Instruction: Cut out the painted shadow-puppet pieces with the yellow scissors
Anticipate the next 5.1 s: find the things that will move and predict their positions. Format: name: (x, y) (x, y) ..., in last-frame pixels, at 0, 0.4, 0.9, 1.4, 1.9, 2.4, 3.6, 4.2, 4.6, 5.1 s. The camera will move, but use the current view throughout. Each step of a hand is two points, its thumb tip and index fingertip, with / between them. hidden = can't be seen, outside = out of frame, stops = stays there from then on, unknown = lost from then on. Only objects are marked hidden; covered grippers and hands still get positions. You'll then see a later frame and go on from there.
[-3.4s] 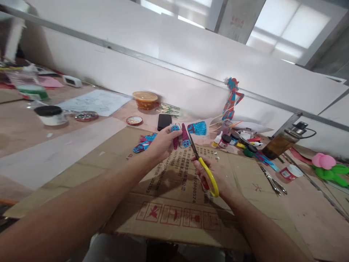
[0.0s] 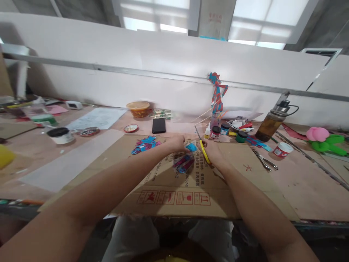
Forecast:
yellow and red-handled scissors: (202, 145) (203, 142) (205, 140) (217, 132) (213, 138) (213, 135) (195, 143) stops
blue tapered puppet piece: (191, 148) (193, 147) (196, 148) (192, 131) (193, 139) (188, 136) (179, 126) stops
left hand: (188, 154)/(183, 145) (189, 153)/(185, 148) (191, 155)/(190, 148) (192, 140)/(187, 135) (192, 137)/(190, 135) (192, 139)/(190, 135) (183, 128)/(178, 126) stops
right hand: (197, 146)/(196, 147) (198, 141)/(198, 143) (198, 138)/(201, 140) (204, 130)/(209, 128) (200, 135)/(205, 130) (199, 131)/(201, 129) (184, 140)/(186, 143) (184, 140)/(186, 143) (185, 141)/(185, 145) (184, 141)/(186, 146)

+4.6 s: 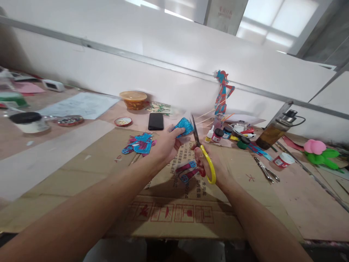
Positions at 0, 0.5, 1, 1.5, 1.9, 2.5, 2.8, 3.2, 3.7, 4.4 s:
left hand: (188, 129)/(183, 127) (188, 130)/(183, 127) (190, 129)/(183, 126) (191, 129)/(183, 126) (190, 129)/(182, 126) (192, 130)/(183, 127) (191, 130)/(184, 126) (192, 131)/(185, 125) (192, 131)/(186, 125) (194, 134)/(187, 129)
right hand: (190, 146)/(188, 149) (189, 146)/(189, 151) (187, 149)/(188, 152) (188, 148)/(190, 151) (188, 149)/(189, 152) (189, 149)/(192, 153) stops

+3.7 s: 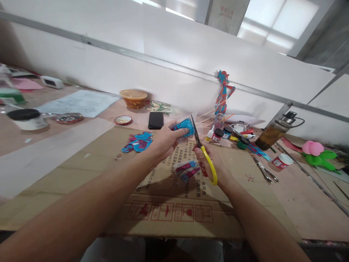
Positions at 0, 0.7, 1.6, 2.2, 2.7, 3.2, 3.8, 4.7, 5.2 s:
left hand: (193, 131)/(187, 125) (194, 134)/(188, 128) (197, 130)/(191, 129) (196, 130)/(190, 129) (197, 132)/(189, 132) (190, 128)/(180, 128) (193, 134)/(180, 133) (188, 131)/(184, 132) (191, 133)/(185, 134)
right hand: (190, 149)/(194, 156) (190, 147)/(195, 153) (190, 148)/(192, 155) (191, 148)/(194, 154) (190, 148)/(193, 153) (188, 147)/(193, 156) (193, 142)/(196, 157) unknown

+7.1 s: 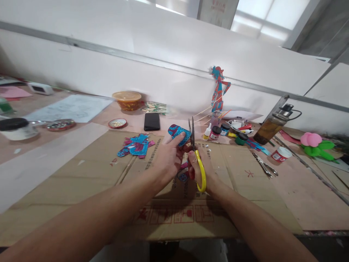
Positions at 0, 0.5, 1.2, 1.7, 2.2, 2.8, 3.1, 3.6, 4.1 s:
blue tapered puppet piece: (179, 134) (179, 133) (179, 134) (179, 133) (178, 129) (178, 127) stops
left hand: (188, 131)/(182, 137) (189, 132)/(182, 134) (186, 132)/(181, 136) (187, 132)/(183, 135) (189, 130)/(180, 130) (188, 129)/(180, 129) (188, 129)/(181, 128) (189, 129)/(181, 129) (189, 129)/(179, 131)
right hand: (185, 149)/(181, 150) (184, 151)/(185, 154) (185, 150)/(182, 151) (185, 150)/(183, 151) (183, 151)/(184, 157) (183, 148)/(183, 150) stops

